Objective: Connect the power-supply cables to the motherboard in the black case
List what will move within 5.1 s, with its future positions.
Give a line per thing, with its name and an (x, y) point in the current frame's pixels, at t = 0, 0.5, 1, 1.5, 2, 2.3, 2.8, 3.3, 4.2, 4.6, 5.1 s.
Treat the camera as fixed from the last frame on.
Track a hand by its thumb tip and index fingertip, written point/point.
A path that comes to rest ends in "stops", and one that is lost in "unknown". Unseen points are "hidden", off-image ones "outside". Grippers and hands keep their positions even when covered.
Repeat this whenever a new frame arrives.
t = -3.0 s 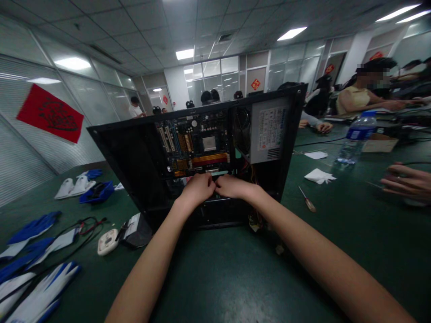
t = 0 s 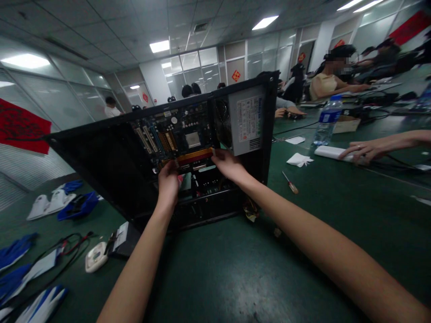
multicolored power cable bundle with black connector: (208, 188) (208, 188) (208, 188) (208, 188) (208, 188) (208, 188) (212, 188) (201, 188) (192, 193) (202, 178) (194, 174)
left hand: (177, 173)/(180, 162) (178, 174)/(181, 161) (177, 171)/(181, 162) (177, 171)/(182, 163) (178, 171)/(183, 163) (178, 171)/(182, 163) (179, 171)/(181, 163) (178, 164)/(180, 162) (187, 154)/(196, 167) (187, 156)/(196, 160) (186, 162)/(187, 152)
right hand: (213, 157)/(209, 152) (216, 155)/(211, 153) (218, 156)/(209, 153) (217, 157)/(210, 153) (211, 161)/(208, 154) (212, 164)/(212, 154) (214, 192)/(220, 194) (198, 158)/(205, 167) (185, 179)/(190, 181) (189, 166)/(196, 175) (189, 162)/(193, 169)

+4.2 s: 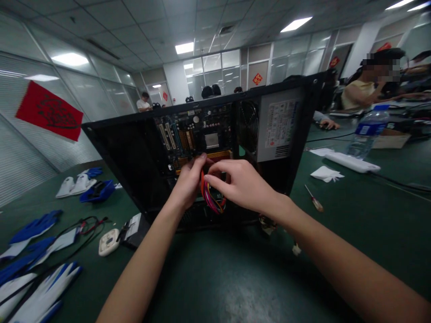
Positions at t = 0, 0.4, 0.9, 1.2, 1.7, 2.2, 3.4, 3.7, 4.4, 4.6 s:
multicolored power cable bundle with black connector: (209, 194) (223, 180) (215, 175) (216, 177) (213, 179) (213, 179) (214, 182) stops
left hand: (207, 153)/(214, 167) (207, 155)/(216, 161) (206, 161)/(207, 151) (212, 160)/(212, 150) (211, 155)/(212, 164) (211, 159)/(217, 166) (207, 177)/(208, 184) stops
right hand: (203, 179)/(207, 181) (210, 166)/(216, 176) (210, 162)/(212, 169) (214, 164)/(212, 168) (212, 161)/(215, 171) (213, 160)/(217, 170) (213, 171)/(221, 179) stops

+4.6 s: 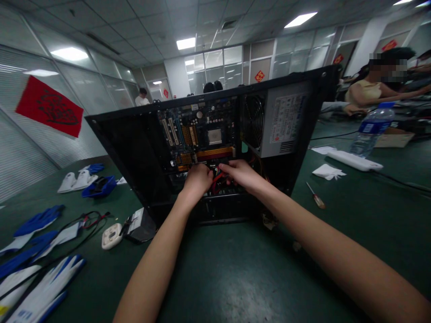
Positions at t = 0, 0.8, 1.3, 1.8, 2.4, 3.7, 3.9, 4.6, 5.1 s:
left hand: (212, 172)/(212, 179) (212, 171)/(212, 178) (213, 170)/(212, 175) (219, 178)/(221, 186) (214, 178)/(213, 183) (215, 178)/(213, 182) (216, 177)/(214, 182) (213, 175)/(214, 173) (214, 175)/(213, 174)
right hand: (217, 166)/(222, 174) (218, 166)/(221, 174) (222, 165)/(223, 172) (225, 164)/(226, 173) (231, 171)/(227, 172) stops

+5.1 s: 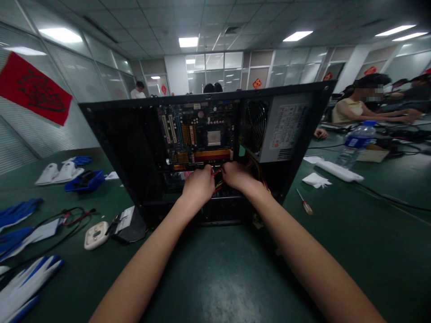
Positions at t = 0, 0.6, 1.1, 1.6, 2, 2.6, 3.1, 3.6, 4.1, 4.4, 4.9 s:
left hand: (211, 176)/(210, 175) (205, 170)/(205, 174) (207, 169)/(205, 174) (207, 168)/(204, 173) (210, 172)/(208, 173) (209, 171)/(209, 176) (211, 171)/(211, 177) (210, 171)/(210, 176) (210, 169)/(210, 175) (211, 169)/(209, 175) (213, 172)/(212, 174)
right hand: (224, 172)/(223, 175) (225, 173)/(223, 174) (226, 172)/(223, 174) (226, 172)/(223, 174) (218, 169)/(220, 175) (214, 172)/(216, 177) stops

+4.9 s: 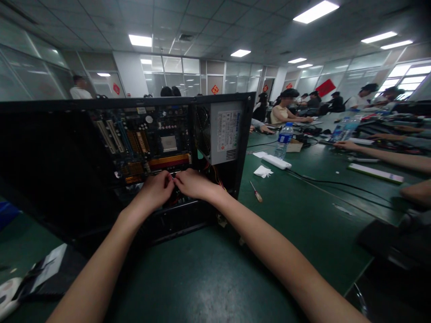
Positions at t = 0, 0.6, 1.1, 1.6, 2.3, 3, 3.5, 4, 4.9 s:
multicolored power cable bundle with black connector: (174, 182) (173, 183) (174, 186) (174, 186) (174, 188) (174, 187) (173, 187) (175, 191) (169, 189)
left hand: (173, 181)/(173, 184) (171, 185)/(171, 183) (172, 185)/(168, 177) (173, 186)/(172, 179) (169, 183)/(168, 195) (169, 183)/(169, 194) (168, 185)/(166, 196) (173, 189)/(170, 201) (174, 186)/(174, 193)
right hand: (175, 180)/(177, 184) (173, 181)/(176, 186) (177, 183)/(179, 188) (181, 186)/(180, 190) (180, 186)/(178, 188) (179, 182)/(182, 188) (179, 181)/(181, 188) (180, 183)/(182, 187) (182, 187)/(187, 186)

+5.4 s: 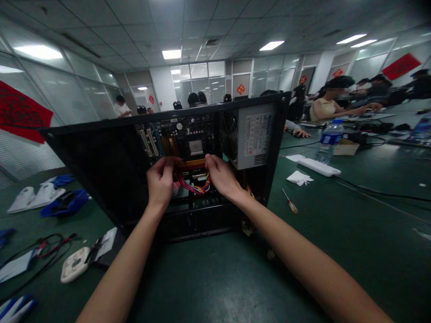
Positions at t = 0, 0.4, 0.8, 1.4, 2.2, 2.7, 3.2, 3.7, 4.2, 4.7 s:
multicolored power cable bundle with black connector: (193, 188) (188, 188) (192, 194) (208, 179) (206, 177) (206, 176) (206, 173) (203, 177) (195, 184) (200, 185)
left hand: (171, 160)/(179, 163) (174, 149)/(190, 167) (194, 157)/(198, 173) (196, 166)/(197, 165) (197, 159)/(200, 163) (198, 163)/(209, 160) (206, 173)/(206, 149) (203, 175)/(206, 177) (190, 178)/(190, 189) (195, 185)/(193, 191)
right hand: (206, 155)/(204, 170) (203, 156)/(202, 173) (186, 169)/(198, 182) (200, 148)/(208, 164) (203, 148)/(199, 158) (205, 147)/(197, 153) (207, 148)/(199, 146) (205, 151)/(199, 151) (196, 169)/(201, 178) (202, 176)/(206, 182)

